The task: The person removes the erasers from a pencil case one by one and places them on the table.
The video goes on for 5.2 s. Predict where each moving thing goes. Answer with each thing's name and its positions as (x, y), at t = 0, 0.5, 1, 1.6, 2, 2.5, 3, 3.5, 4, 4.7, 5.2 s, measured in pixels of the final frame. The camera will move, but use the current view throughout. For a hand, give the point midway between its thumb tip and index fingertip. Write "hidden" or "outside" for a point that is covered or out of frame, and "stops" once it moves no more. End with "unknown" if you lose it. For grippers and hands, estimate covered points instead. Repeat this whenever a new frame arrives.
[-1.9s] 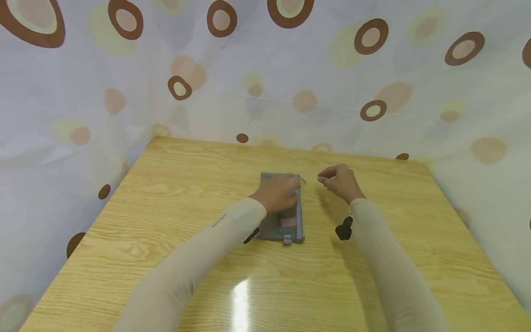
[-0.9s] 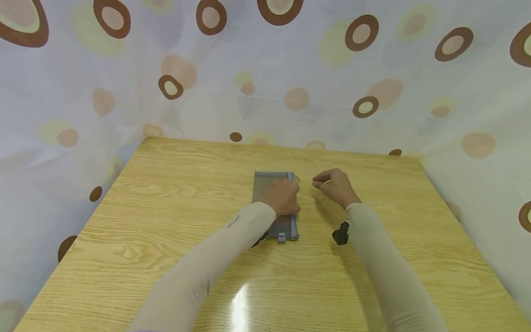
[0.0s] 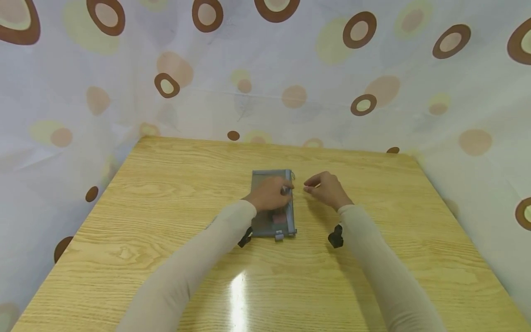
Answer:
left hand: (297, 191) (292, 190) (293, 192) (286, 191) (282, 188) (272, 188) (264, 193) (262, 195) stops
right hand: (309, 186) (299, 195) (296, 199) stops

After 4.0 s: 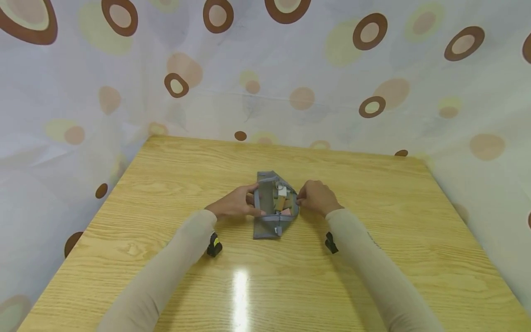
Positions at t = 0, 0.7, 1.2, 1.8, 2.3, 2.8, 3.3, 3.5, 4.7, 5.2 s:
right hand: (301, 201) (301, 200) (302, 200) (301, 200) (301, 199) (301, 200) (301, 199) (301, 196) (289, 197) (286, 201)

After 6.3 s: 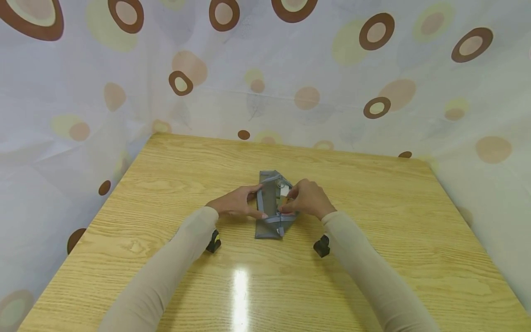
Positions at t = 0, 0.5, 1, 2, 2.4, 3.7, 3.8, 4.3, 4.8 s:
brown eraser: (282, 202) (283, 202) (284, 198) (303, 184) (318, 181) (344, 197) stops
right hand: (288, 204) (287, 205) (289, 199) (307, 187) (323, 182) (348, 199) stops

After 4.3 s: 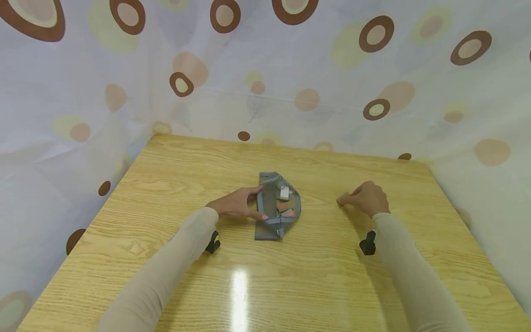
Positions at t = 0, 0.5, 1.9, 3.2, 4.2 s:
right hand: (346, 201) (346, 199) (296, 190) (290, 192) (289, 191)

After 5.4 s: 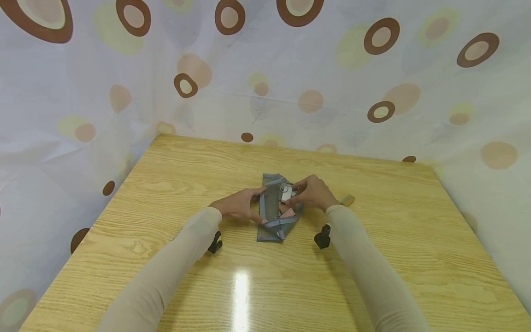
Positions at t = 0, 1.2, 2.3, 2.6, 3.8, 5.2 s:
white eraser: (287, 193) (292, 193) (346, 190) (357, 196) (370, 214) (370, 214)
right hand: (293, 194) (299, 194) (351, 190) (361, 195) (373, 214) (374, 213)

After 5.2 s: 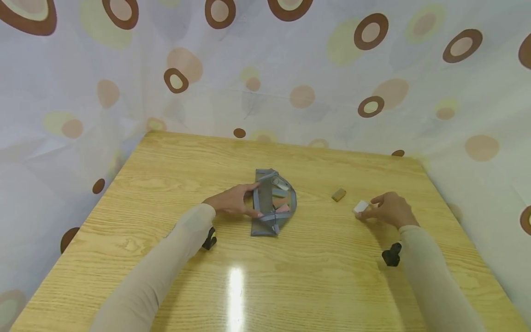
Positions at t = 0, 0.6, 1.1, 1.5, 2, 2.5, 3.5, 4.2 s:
right hand: (364, 206) (341, 186) (314, 190) (299, 197) (293, 202) stops

